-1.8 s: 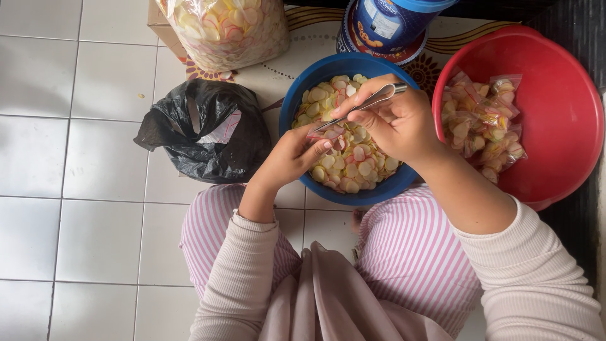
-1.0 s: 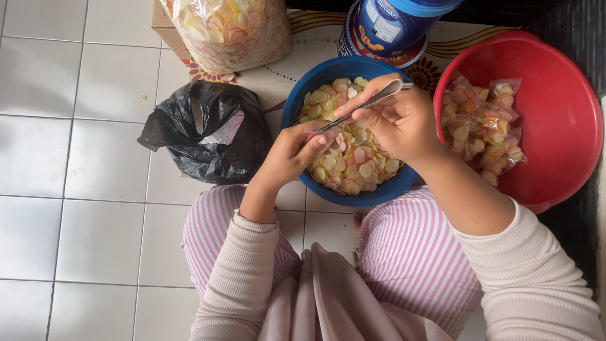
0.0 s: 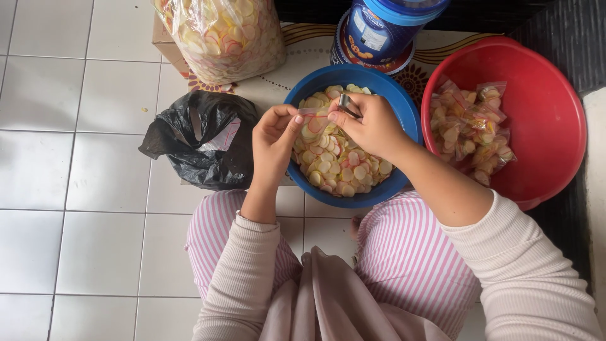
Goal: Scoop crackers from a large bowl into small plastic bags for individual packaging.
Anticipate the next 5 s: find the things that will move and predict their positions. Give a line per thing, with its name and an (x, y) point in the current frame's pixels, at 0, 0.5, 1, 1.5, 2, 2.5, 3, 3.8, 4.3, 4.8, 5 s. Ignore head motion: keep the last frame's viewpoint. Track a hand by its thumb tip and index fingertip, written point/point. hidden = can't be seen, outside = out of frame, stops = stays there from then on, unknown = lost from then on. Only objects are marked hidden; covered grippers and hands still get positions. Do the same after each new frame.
metal tongs: (347, 105) (350, 109) (361, 126) (353, 129) (393, 109) (484, 137) (407, 88) (316, 136) (338, 128) (377, 99) (381, 109)
small clear plastic bag: (313, 124) (321, 124) (339, 137) (336, 141) (370, 130) (470, 156) hidden hidden hidden hidden hidden
small clear plastic bag: hidden hidden hidden hidden hidden hidden hidden hidden hidden (293, 144) (318, 137)
left hand: (301, 117)/(299, 110) (309, 114)/(311, 112) (332, 126)/(332, 124) (335, 134)/(333, 131) (356, 138)/(353, 115) (362, 137)/(364, 121) (334, 130)/(337, 120) (226, 132)/(222, 124) (215, 128)/(213, 135) (292, 157)/(313, 123) (334, 146)/(339, 125)
right hand: (333, 114)/(330, 110) (337, 117)/(340, 108) (359, 136)/(362, 120) (351, 143)/(355, 132) (379, 132)/(385, 118) (475, 164)/(485, 144) (399, 97)/(408, 85) (313, 150)/(314, 141) (333, 142)/(336, 131) (366, 106)/(366, 111) (359, 115)/(356, 110)

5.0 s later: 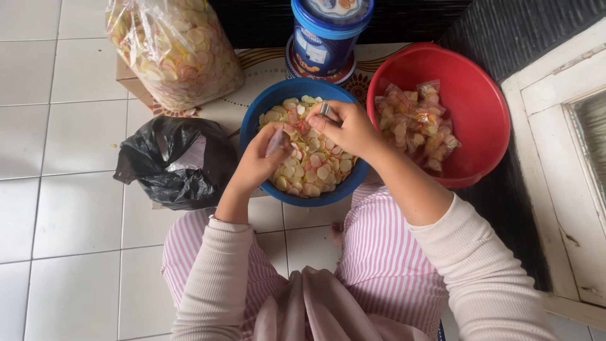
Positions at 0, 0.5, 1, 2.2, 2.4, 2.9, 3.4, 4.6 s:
metal tongs: (329, 112) (300, 144) (302, 148) (302, 111) (299, 116) (319, 98) (315, 101) (327, 88)
small clear plastic bag: (276, 143) (289, 139) (292, 158) (248, 130) (249, 129) (246, 129) (254, 129) (257, 131)
left hand: (293, 150)/(294, 131) (300, 149)/(295, 131) (306, 171)/(295, 146) (254, 134)/(245, 108) (255, 134)/(245, 108) (255, 135)/(241, 109) (268, 140)/(249, 108) (279, 139)/(259, 111)
right hand: (310, 119)/(307, 115) (304, 144)/(287, 141) (302, 156)/(300, 148) (291, 117)/(290, 113) (291, 126)/(291, 116) (309, 104)/(315, 94) (311, 100)/(318, 95) (332, 74)/(343, 74)

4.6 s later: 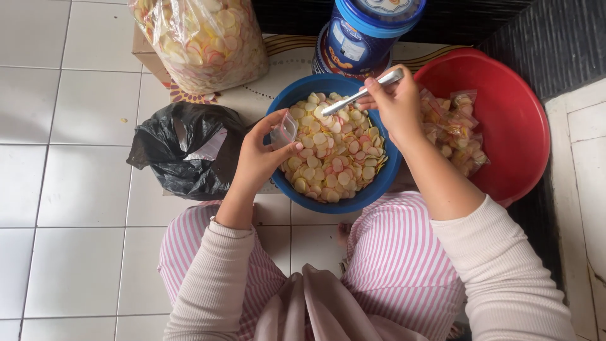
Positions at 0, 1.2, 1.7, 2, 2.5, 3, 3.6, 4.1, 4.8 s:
metal tongs: (362, 93) (365, 90) (372, 83) (362, 93) (357, 79) (348, 84) (361, 84) (357, 87) (345, 90)
small clear plastic bag: (283, 132) (283, 126) (284, 125) (288, 127) (281, 118) (270, 120) (279, 127) stops
left hand: (306, 143)/(287, 110) (288, 131)/(283, 106) (300, 137)/(287, 108) (309, 139)/(294, 109) (296, 125)/(279, 99) (284, 127)/(269, 103) (299, 138)/(283, 108) stops
right hand: (370, 79)/(381, 79) (362, 87)/(367, 84) (378, 70)/(383, 70) (368, 78)/(372, 81) (363, 69)/(369, 65) (347, 79)/(348, 76) (371, 67)/(370, 70) (357, 81)/(359, 78) (352, 75)/(352, 77)

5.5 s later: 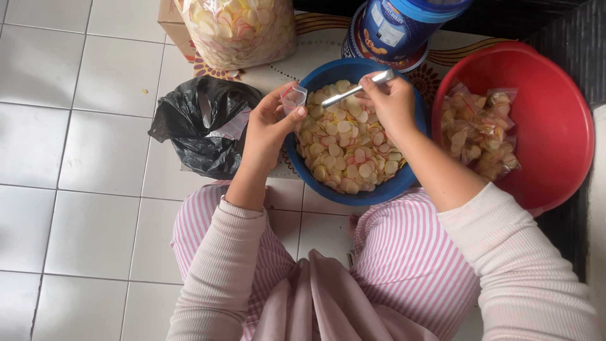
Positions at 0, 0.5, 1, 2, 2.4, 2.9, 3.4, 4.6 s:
metal tongs: (358, 89) (365, 75) (360, 92) (353, 106) (317, 159) (375, 98) (340, 144) (384, 109)
small clear plastic bag: (294, 99) (294, 105) (309, 112) (290, 101) (292, 100) (288, 100) (294, 101) (299, 100)
left hand: (307, 109)/(294, 86) (314, 115)/(293, 84) (330, 122)/(314, 89) (306, 110)/(288, 81) (308, 109)/(290, 80) (302, 111)/(290, 85) (310, 111)/(293, 82) (312, 114)/(301, 85)
right hand: (364, 77)/(364, 78) (374, 63)/(375, 64) (360, 85)/(365, 84) (346, 112)/(343, 110) (308, 167)/(303, 158) (367, 107)/(362, 100) (332, 159)/(329, 153) (367, 127)/(362, 120)

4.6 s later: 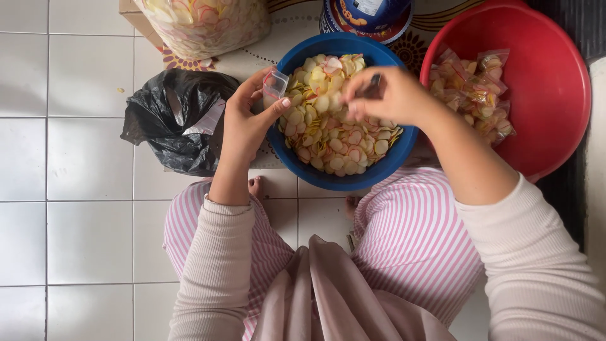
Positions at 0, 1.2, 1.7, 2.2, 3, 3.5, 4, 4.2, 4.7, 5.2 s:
metal tongs: (366, 87) (347, 139) (335, 122) (381, 56) (377, 71) (371, 69) (377, 63) (370, 68) (369, 59) (352, 76)
small clear plastic bag: (275, 87) (274, 90) (278, 92) (276, 93) (280, 94) (282, 94) stops
left hand: (290, 100)/(276, 70) (292, 101)/(274, 69) (293, 101)/(276, 70) (289, 105)/(277, 75) (293, 106)/(283, 77) stops
right hand: (350, 109)/(345, 102) (343, 161)/(336, 161) (331, 133)/(326, 128) (374, 52)/(368, 55) (368, 69)/(365, 78) (350, 76)/(357, 89) (371, 63)/(376, 77) (364, 70)/(357, 79) (358, 59)/(350, 53) (341, 77)/(337, 82)

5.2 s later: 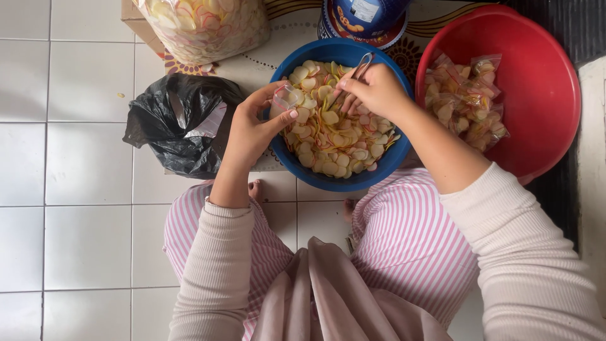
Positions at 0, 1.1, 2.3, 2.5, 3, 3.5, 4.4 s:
metal tongs: (350, 80) (351, 77) (357, 65) (364, 61) (360, 66) (368, 51) (375, 50)
small clear plastic bag: (283, 101) (287, 106) (287, 106) (286, 105) (286, 107) (291, 108) (301, 111)
left hand: (299, 109)/(285, 81) (300, 116)/(286, 88) (299, 116)/(291, 90) (299, 116)/(289, 89) (300, 117)/(291, 92) (304, 120)/(297, 92) (315, 123)/(303, 92)
right hand: (340, 80)/(336, 85) (342, 85)/(337, 81) (349, 70)/(354, 62) (359, 62)/(365, 57) (352, 75)/(354, 68) (361, 47)/(372, 47) (370, 41)/(385, 41)

